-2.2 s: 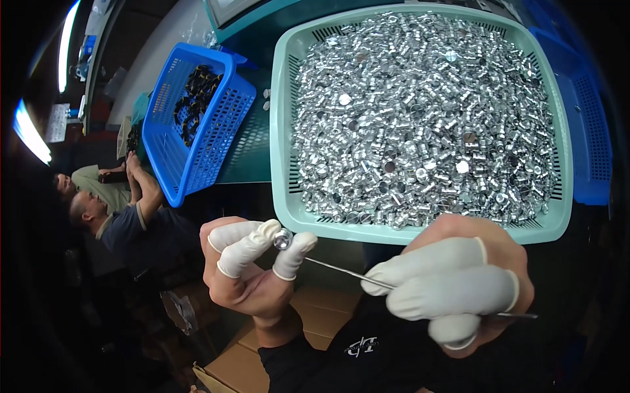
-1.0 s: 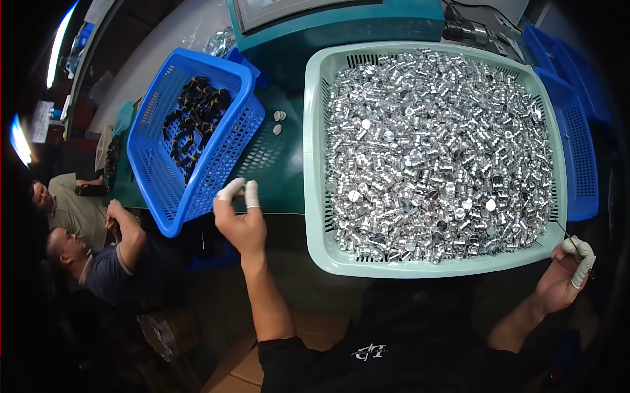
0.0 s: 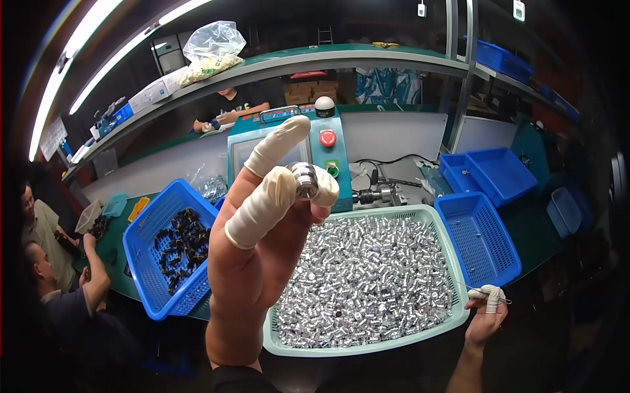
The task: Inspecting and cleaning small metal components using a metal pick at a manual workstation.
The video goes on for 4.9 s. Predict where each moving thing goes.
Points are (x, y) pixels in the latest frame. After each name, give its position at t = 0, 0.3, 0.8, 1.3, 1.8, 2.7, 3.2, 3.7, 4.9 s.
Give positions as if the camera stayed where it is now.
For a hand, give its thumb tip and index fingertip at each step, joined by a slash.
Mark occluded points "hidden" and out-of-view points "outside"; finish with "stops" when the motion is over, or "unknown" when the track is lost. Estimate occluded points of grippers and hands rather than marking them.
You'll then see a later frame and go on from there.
thin metal pick: (489, 299) (473, 295) (472, 294) (470, 297) (467, 307) (468, 310) (467, 317) (457, 322) (434, 300)
small silver metal component: (305, 182) (299, 166) (292, 157) (323, 175) (405, 174) (481, 176) (475, 215) (470, 233) hidden
left hand: (254, 166)/(300, 126) (234, 148)/(288, 107) (237, 156)/(289, 108) (314, 190)/(285, 126) (372, 186)/(394, 152) (448, 189)/(471, 166) (463, 221)/(474, 211) (452, 230)/(457, 212) (332, 291)/(335, 279)
right hand: (498, 290)/(483, 288) (480, 287)/(466, 288) (478, 287)/(465, 289) (478, 290)/(464, 291) (476, 299)/(460, 302) (470, 309)/(452, 310) (458, 315)/(453, 313) (448, 321)/(450, 315) (449, 294)/(428, 300)

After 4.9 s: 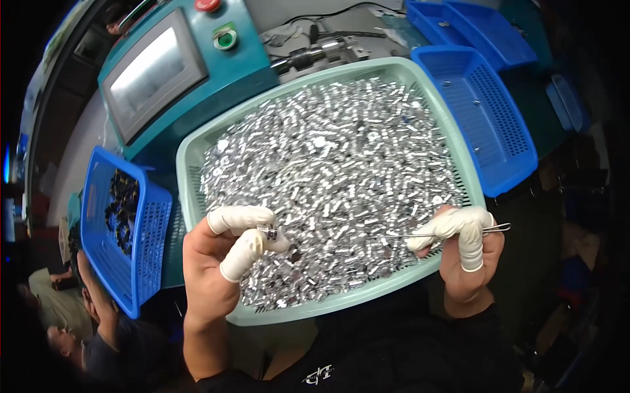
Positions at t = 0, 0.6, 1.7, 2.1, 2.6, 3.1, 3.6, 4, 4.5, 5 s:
thin metal pick: (448, 233) (352, 275) (329, 305) (311, 322) (301, 328) (290, 322) (354, 271) (302, 351) (285, 365) (285, 371)
small silver metal component: (269, 233) (265, 252) (264, 272) (254, 286) (239, 317) (240, 333) (191, 319) (207, 321) (216, 331) (223, 340)
left hand: (266, 239)/(266, 215) (257, 267)/(272, 224) (254, 291)/(252, 226) (254, 306)/(234, 243) (245, 339)/(240, 301) (249, 353)/(239, 320) (198, 342)/(184, 306) (200, 342)/(187, 283) (211, 349)/(191, 280) (221, 357)/(195, 287)
right hand: (476, 229)/(437, 228) (391, 314)/(359, 268) (350, 363)/(338, 305) (330, 377)/(319, 319) (327, 364)/(311, 321) (317, 336)/(294, 309) (409, 269)/(350, 271) (333, 368)/(311, 346) (298, 383)/(292, 363) outside/(291, 373)

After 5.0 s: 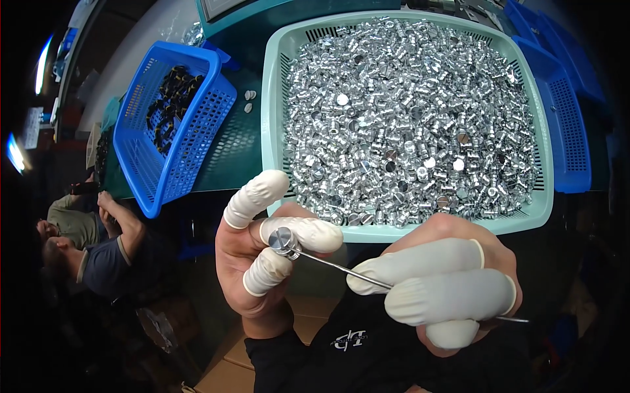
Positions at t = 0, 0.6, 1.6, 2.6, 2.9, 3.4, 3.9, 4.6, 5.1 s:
thin metal pick: (399, 290) (396, 310) (568, 250) (387, 331) (383, 334) (385, 325) (396, 291) (404, 310) (379, 297)
small silver metal component: (285, 243) (292, 267) (244, 230) (269, 272) (264, 279) (277, 277) (307, 248) (272, 256) (274, 257)
left hand: (276, 266)/(266, 163) (300, 284)/(282, 170) (268, 250)/(233, 215) (336, 282)/(256, 261) (330, 310)/(249, 262) (340, 302)/(266, 260) (332, 249)/(305, 233) (332, 273)/(262, 237) (332, 284)/(264, 243)
right hand: (416, 345)/(399, 296) (382, 358)/(384, 309) (587, 314)/(537, 253) (377, 370)/(383, 320) (360, 357)/(381, 342) (363, 360)/(364, 329) (374, 300)/(365, 285) (408, 344)/(408, 307) (382, 335)/(373, 296)

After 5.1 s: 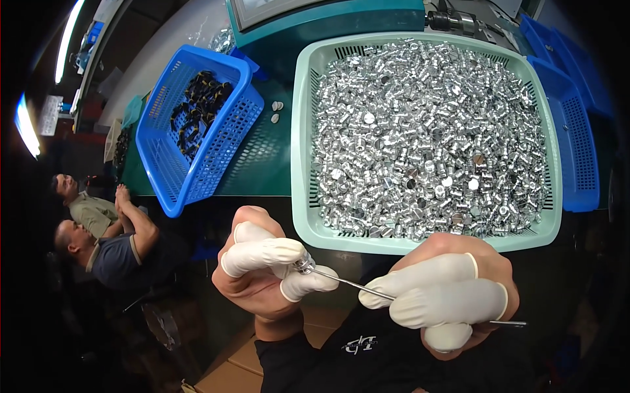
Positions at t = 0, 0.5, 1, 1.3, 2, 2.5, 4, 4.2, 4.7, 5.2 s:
thin metal pick: (399, 300) (395, 290) (389, 290) (387, 282) (478, 254) (456, 264) (424, 313) (433, 323) (410, 349) (403, 357)
small silver metal component: (304, 262) (309, 256) (323, 255) (326, 246) (267, 254) (269, 260) (262, 254) (269, 271) (270, 287) (276, 304)
left hand: (354, 289)/(296, 249) (354, 279)/(304, 246) (355, 272)/(325, 237) (350, 252)/(323, 223) (325, 262)/(255, 235) (332, 282)/(255, 244) (282, 286)/(252, 228) (263, 311)/(267, 241) (260, 330)/(273, 267) (287, 344)/(271, 285)
right hand: (399, 334)/(394, 297) (380, 332)/(387, 292) (369, 322)/(370, 280) (369, 308)/(366, 270) (527, 332)/(484, 259) (505, 350)/(456, 259) (428, 358)/(423, 321) (428, 363)/(433, 335) outside/(400, 355) outside/(394, 360)

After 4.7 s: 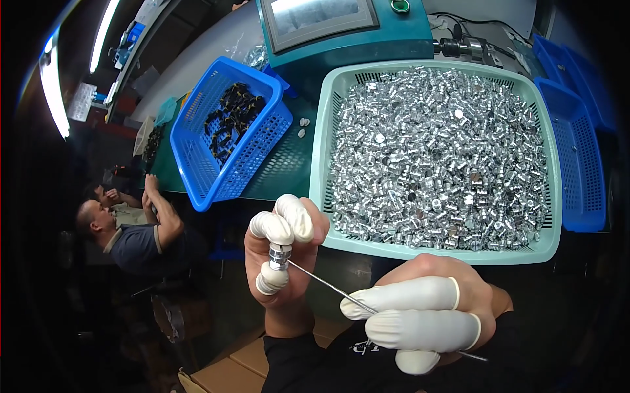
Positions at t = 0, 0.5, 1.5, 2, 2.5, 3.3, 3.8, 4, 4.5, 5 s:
thin metal pick: (379, 313) (373, 321) (436, 266) (426, 277) (534, 314) (530, 381) (539, 373) (587, 294) (504, 217) (457, 219)
small silver metal component: (280, 256) (282, 271) (333, 259) (369, 234) (330, 204) (341, 212) (376, 208) (360, 214) (355, 213) (361, 217)
left hand: (266, 288)/(285, 243) (285, 305)/(280, 256) (358, 286)/(335, 252) (368, 236)/(366, 222) (341, 205)/(325, 191) (347, 221)/(331, 206) (381, 217)/(372, 199) (369, 222)/(356, 205) (363, 222)/(346, 207) (370, 222)/(349, 208)
right hand: (389, 376)/(370, 316) (375, 362)/(365, 322) (430, 267)/(395, 275) (396, 284)/(401, 269) (533, 364)/(525, 314) (566, 327)/(577, 316) unknown

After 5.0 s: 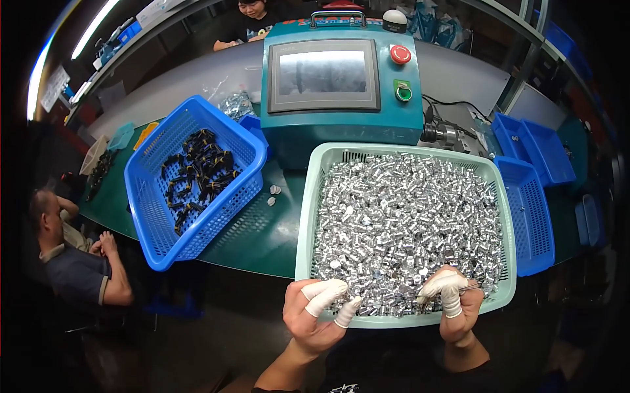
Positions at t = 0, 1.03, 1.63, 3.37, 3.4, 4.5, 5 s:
thin metal pick: (443, 289) (597, 282) (439, 333) (468, 318) (462, 322) (421, 332) (430, 330)
small silver metal component: (351, 294) (350, 289) (347, 322) (315, 290) (318, 294) (335, 310) (342, 309)
left hand: (357, 297)/(343, 286) (353, 295)/(345, 282) (362, 341)/(344, 307) (336, 297)/(316, 281) (338, 298)/(317, 280) (357, 315)/(336, 296) (360, 315)/(344, 297)

